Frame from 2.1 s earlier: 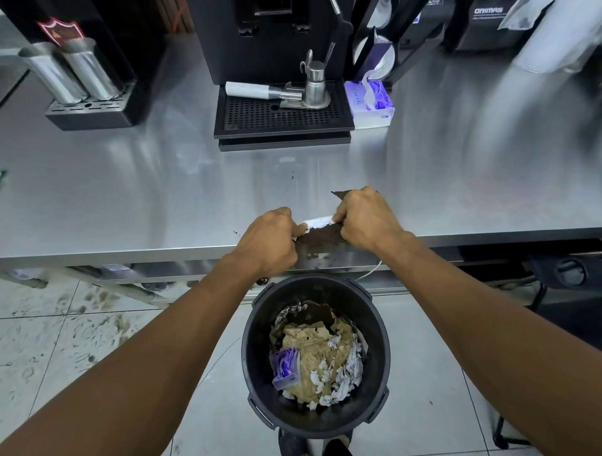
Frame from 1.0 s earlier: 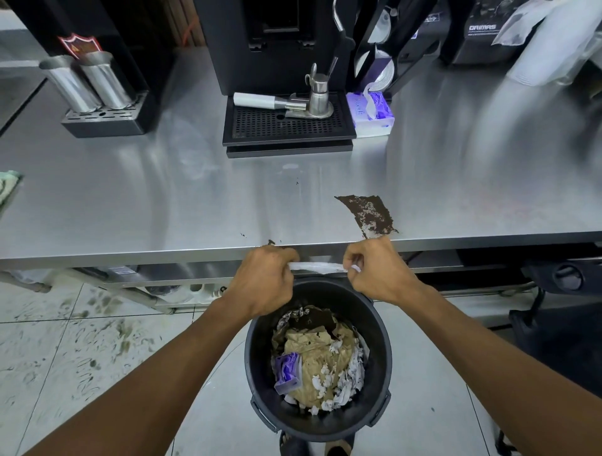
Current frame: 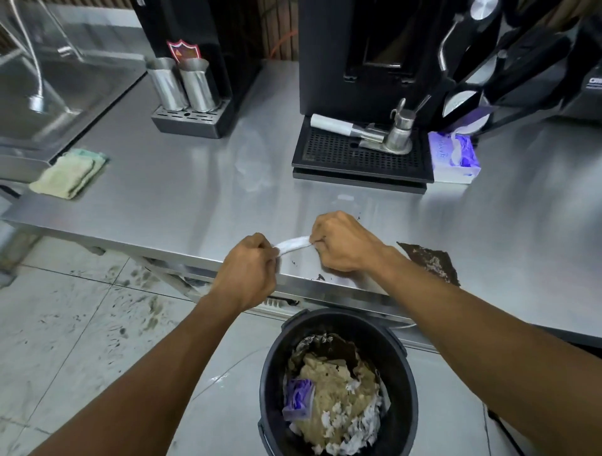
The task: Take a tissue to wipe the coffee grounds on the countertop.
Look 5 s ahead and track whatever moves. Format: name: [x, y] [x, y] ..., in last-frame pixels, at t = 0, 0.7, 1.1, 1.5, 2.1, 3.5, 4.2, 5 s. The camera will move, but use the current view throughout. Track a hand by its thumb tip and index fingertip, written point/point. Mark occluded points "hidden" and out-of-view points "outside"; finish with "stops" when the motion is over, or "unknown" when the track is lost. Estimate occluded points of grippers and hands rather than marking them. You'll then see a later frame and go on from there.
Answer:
white tissue: [293, 244] [363, 286] [336, 229] [367, 213] [438, 249] [413, 274] [393, 289] [376, 327]
dark brown coffee grounds: [433, 262] [433, 262] [433, 262] [433, 262] [452, 271] [419, 291] hidden hidden
left hand: [271, 255]/[275, 262] [335, 310]/[349, 293] [333, 262]/[336, 246] [359, 229]/[358, 219] [405, 247]/[419, 242] [378, 263]/[397, 260] [355, 281]/[376, 276] [362, 334]/[381, 330]
right hand: [324, 241]/[317, 248] [388, 273]/[376, 282] [358, 218]/[348, 224] [394, 204]/[378, 208] [465, 261]/[457, 258] [440, 297]/[436, 292] [421, 308]/[414, 298] [380, 340]/[386, 337]

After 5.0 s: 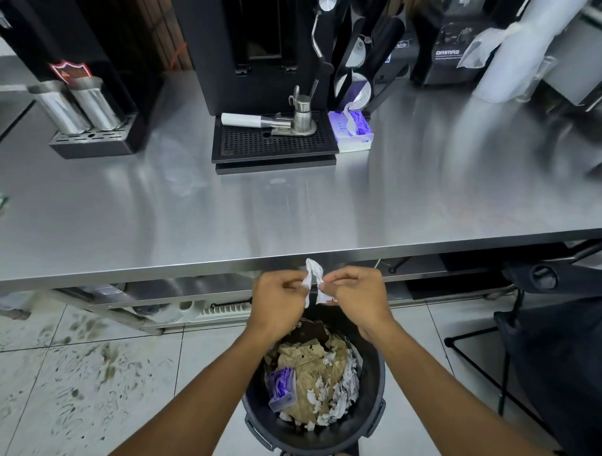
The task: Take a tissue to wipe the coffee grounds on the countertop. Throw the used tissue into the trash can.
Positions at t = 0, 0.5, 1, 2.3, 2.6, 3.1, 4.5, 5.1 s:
white tissue: [314, 278] [305, 268] [307, 212] [310, 245] [295, 215] [286, 185] [268, 240] [318, 208]
left hand: [305, 288]/[318, 279] [302, 277]/[310, 268] [297, 215]/[305, 213] [287, 250]/[306, 244] [279, 214]/[289, 215] [270, 186]/[280, 188] [260, 252]/[266, 251] [316, 216]/[319, 210]
right hand: [320, 287]/[323, 283] [319, 267]/[316, 238] [317, 209]/[313, 204] [324, 246]/[316, 250] [309, 213]/[300, 210] [305, 183]/[297, 185] [272, 228]/[263, 234] [325, 202]/[320, 208]

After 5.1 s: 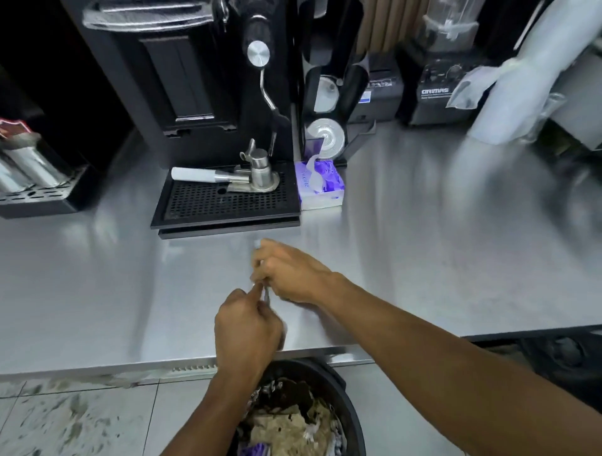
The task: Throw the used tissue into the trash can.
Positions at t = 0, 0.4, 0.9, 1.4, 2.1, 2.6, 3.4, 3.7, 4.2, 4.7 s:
white tissue: [264, 291] [316, 239] [366, 269] [349, 333] [283, 328] [456, 269] [366, 235] [361, 235] [293, 302] [278, 288]
left hand: [259, 304]/[267, 294] [307, 242]/[309, 239] [345, 267]/[363, 263] [335, 326]/[350, 327] [266, 315]/[283, 319] [420, 257]/[440, 261] [349, 225]/[358, 229] [338, 230]/[349, 233] [267, 293]/[287, 292] [254, 286]/[266, 284]
right hand: [276, 281]/[267, 290] [328, 234]/[317, 233] [380, 269]/[368, 263] [366, 351]/[359, 343] [300, 340]/[296, 323] [466, 286]/[466, 277] [382, 251]/[375, 245] [380, 242]/[369, 238] [312, 306]/[303, 300] [292, 296]/[288, 291]

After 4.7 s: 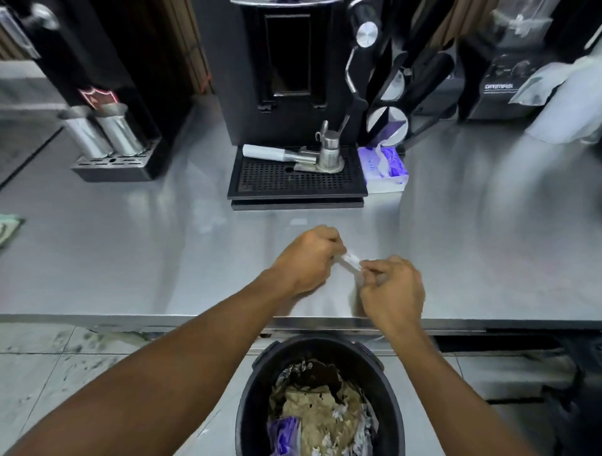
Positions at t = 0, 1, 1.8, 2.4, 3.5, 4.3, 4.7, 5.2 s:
white tissue: [352, 260] [274, 215] [163, 197] [199, 198] [269, 291] [229, 295] [178, 299] [305, 301]
left hand: [328, 258]/[340, 257] [261, 225]/[265, 218] [148, 202]/[151, 204] [190, 202]/[198, 199] [254, 299]/[267, 296] [208, 311]/[224, 292] [158, 316]/[173, 312] [294, 315]/[295, 314]
right hand: [367, 269]/[362, 264] [290, 218]/[286, 212] [174, 185]/[163, 187] [209, 189]/[202, 193] [283, 286]/[273, 291] [242, 281]/[231, 281] [191, 282]/[178, 289] [313, 293]/[301, 295]

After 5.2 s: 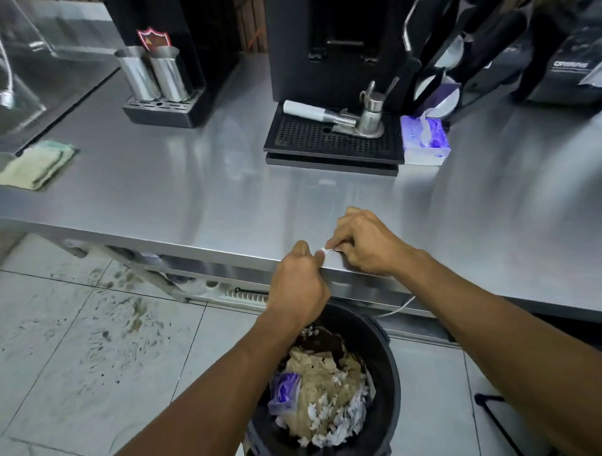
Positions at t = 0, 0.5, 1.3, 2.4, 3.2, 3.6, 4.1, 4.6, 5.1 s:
white tissue: [326, 253] [347, 276] [162, 174] [231, 123] [253, 208] [306, 248] [274, 250] [382, 255] [410, 262]
left hand: [315, 263]/[315, 263] [325, 281]/[344, 276] [160, 182]/[166, 186] [221, 124]/[235, 124] [247, 208]/[253, 210] [294, 253]/[306, 253] [261, 266]/[270, 246] [365, 266]/[369, 271] [386, 255]/[405, 254]
right hand: [335, 247]/[324, 248] [361, 267]/[347, 270] [177, 170]/[164, 176] [239, 113]/[235, 114] [274, 207]/[269, 209] [330, 252]/[324, 259] [295, 241]/[282, 247] [400, 254]/[382, 253] [435, 264]/[416, 262]

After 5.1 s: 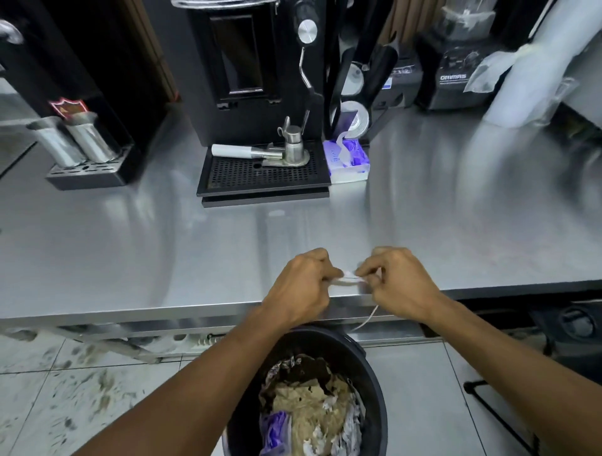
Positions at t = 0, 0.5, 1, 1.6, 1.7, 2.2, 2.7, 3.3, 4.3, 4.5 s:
white tissue: [349, 277] [355, 217] [331, 200] [300, 205] [290, 206] [221, 211] [204, 226] [256, 291] [259, 247] [273, 275]
left hand: [326, 276]/[343, 271] [330, 216]/[341, 218] [325, 208]/[330, 202] [280, 214]/[305, 199] [270, 215]/[294, 199] [206, 223]/[227, 208] [187, 229]/[197, 231] [232, 322]/[242, 310] [241, 254]/[250, 253] [257, 282]/[266, 278]
right hand: [371, 275]/[354, 277] [370, 223]/[361, 218] [336, 214]/[333, 214] [310, 216]/[307, 218] [299, 215]/[296, 217] [232, 217]/[227, 219] [222, 227]/[212, 229] [281, 286]/[270, 295] [281, 241]/[266, 245] [297, 267]/[280, 270]

